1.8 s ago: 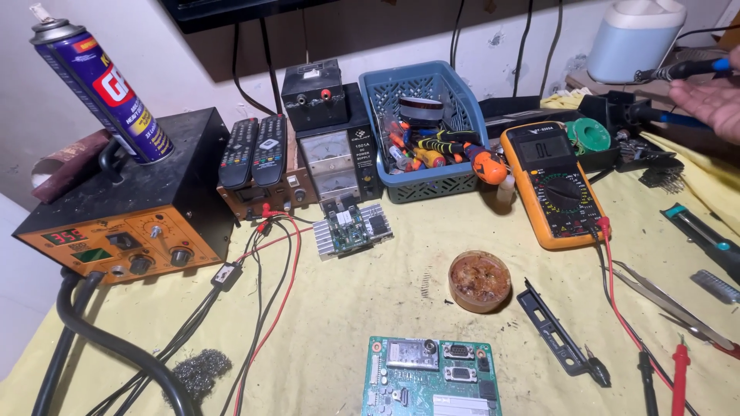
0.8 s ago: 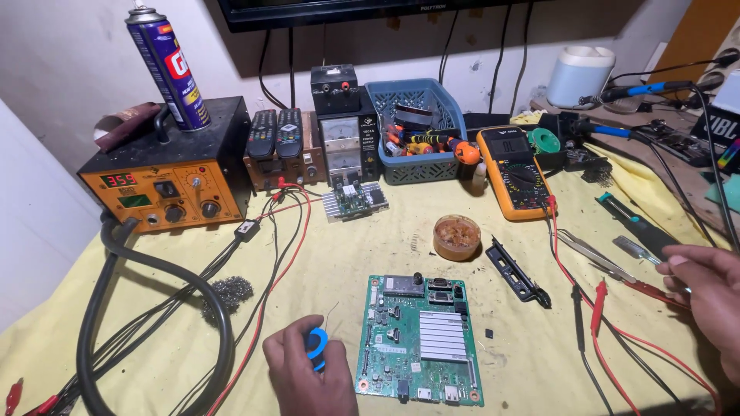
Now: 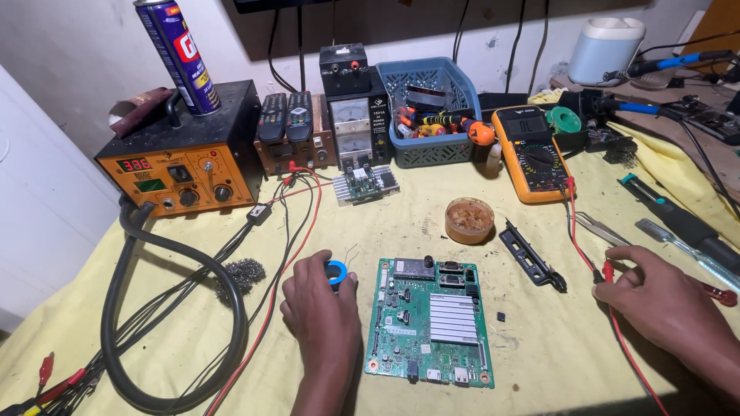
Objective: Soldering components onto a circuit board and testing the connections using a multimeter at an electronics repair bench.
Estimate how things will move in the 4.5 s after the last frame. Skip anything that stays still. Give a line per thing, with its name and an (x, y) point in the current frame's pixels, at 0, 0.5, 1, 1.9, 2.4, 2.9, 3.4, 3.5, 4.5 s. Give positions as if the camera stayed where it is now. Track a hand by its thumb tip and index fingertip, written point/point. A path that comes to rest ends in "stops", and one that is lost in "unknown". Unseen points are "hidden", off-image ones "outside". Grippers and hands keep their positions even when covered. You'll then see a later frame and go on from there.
red multimeter probe: (608, 275) (627, 274) (582, 316) (556, 359) (540, 379) (525, 327) (530, 335) (521, 337) (513, 339)
black multimeter probe: (599, 281) (617, 276) (582, 330) (557, 379) (444, 385) (403, 361) (408, 332) stops
left hand: (351, 278)/(334, 259) (343, 296)/(331, 272) (540, 356)/(550, 290) outside/(552, 344) outside/(463, 384) (418, 368)/(419, 345) (431, 338)/(435, 327) (429, 336)/(434, 329) (425, 330)/(434, 333)
right hand: (602, 288)/(605, 271) (620, 282)/(614, 257) (572, 320)/(563, 290) (557, 369)/(530, 318) (517, 404)/(509, 353) (520, 324)/(504, 324) (518, 329)/(502, 335) (510, 331)/(496, 338) (496, 335)/(480, 345)

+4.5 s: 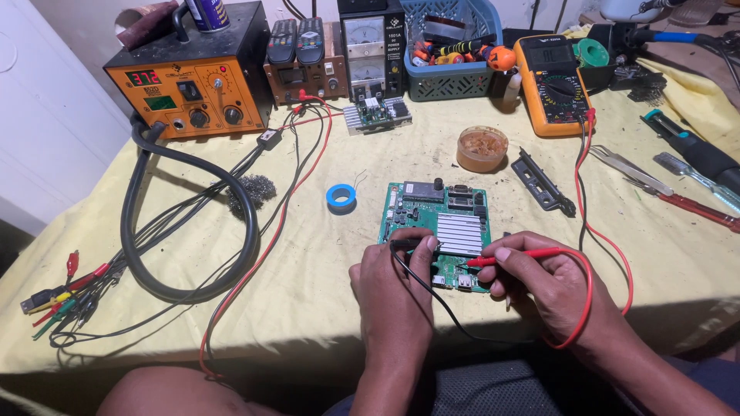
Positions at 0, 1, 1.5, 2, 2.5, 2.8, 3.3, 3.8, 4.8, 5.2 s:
red multimeter probe: (513, 257) (514, 257) (513, 258) (518, 246) (530, 244) (528, 251) (515, 259) stops
black multimeter probe: (410, 244) (411, 244) (411, 243) (412, 244) (432, 245) (436, 247) (427, 238) stops
left hand: (429, 236)/(437, 242) (429, 236)/(438, 241) (429, 237)/(437, 241) (431, 236)/(437, 240) (450, 242)/(456, 240) (453, 240)/(462, 245) (446, 236)/(451, 237) stops
right hand: (497, 250)/(481, 260) (498, 249)/(483, 260) (500, 249)/(483, 258) (502, 238)/(486, 241) (525, 231)/(504, 238) (522, 238)/(506, 246) (505, 252)/(488, 257) (501, 252)/(481, 261) stops

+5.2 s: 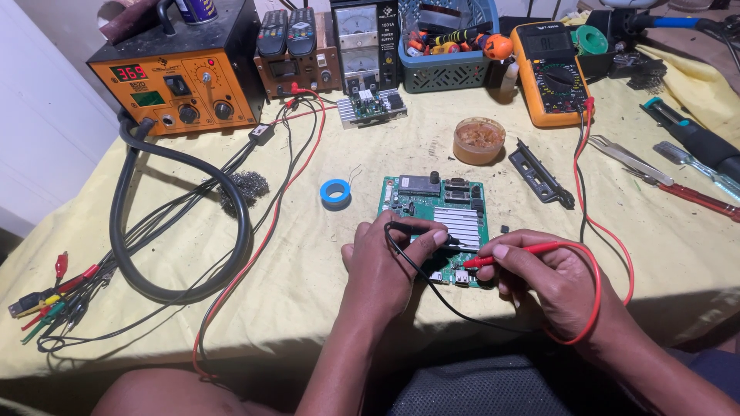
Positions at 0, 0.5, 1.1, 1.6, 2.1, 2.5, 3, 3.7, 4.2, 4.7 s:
red multimeter probe: (509, 255) (526, 241) (526, 243) (518, 249) (503, 257) stops
right hand: (498, 248)/(479, 259) (517, 232)/(498, 237) (518, 230)/(501, 241) (510, 240)/(491, 247) (490, 250)/(470, 254) (491, 250)/(471, 258) (490, 248)/(471, 257) (491, 248)/(473, 252) (491, 247)/(471, 258) (491, 246)/(470, 259)

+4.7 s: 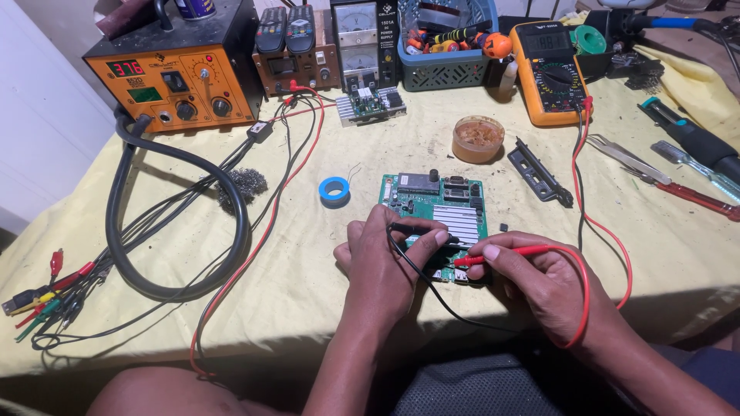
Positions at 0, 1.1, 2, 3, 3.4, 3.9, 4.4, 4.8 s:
right hand: (487, 246)/(466, 258) (495, 242)/(478, 253) (495, 241)/(478, 251) (501, 243)/(484, 257) stops

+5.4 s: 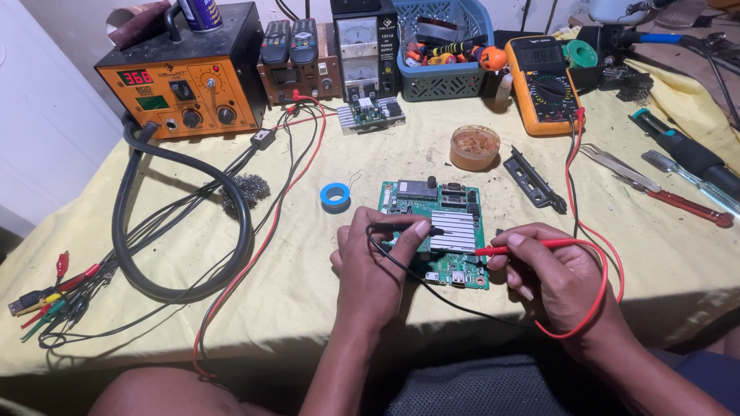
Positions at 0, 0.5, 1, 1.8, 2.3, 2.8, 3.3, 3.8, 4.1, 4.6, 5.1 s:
black multimeter probe: (407, 229) (396, 232) (397, 231) (400, 244) stops
left hand: (425, 223)/(420, 227) (413, 225)/(403, 233) (415, 225)/(409, 232) (419, 238)/(424, 245) (419, 238)/(425, 248) (418, 238)/(424, 243) (419, 239)/(426, 245) (419, 240)/(426, 244) (419, 239)/(428, 245) (419, 239)/(426, 245) (430, 244)/(434, 247)

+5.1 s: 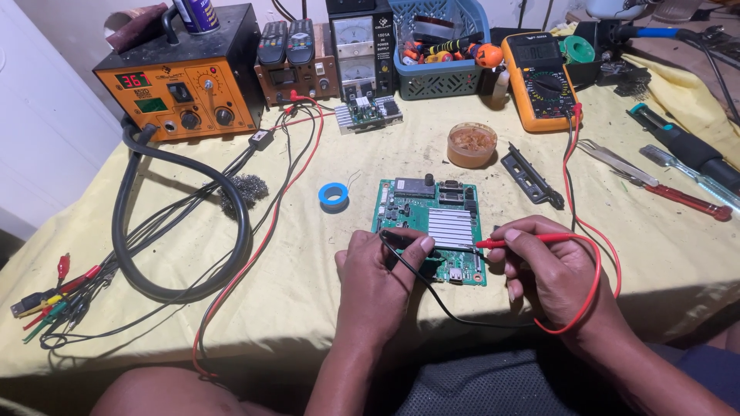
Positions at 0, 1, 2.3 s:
red multimeter probe: (521, 242) (522, 241) (539, 229)
left hand: (429, 240)/(433, 243) (427, 241)/(430, 246) (419, 225)/(427, 213)
right hand: (508, 230)/(494, 242) (508, 230)/(494, 241) (519, 220)/(498, 217)

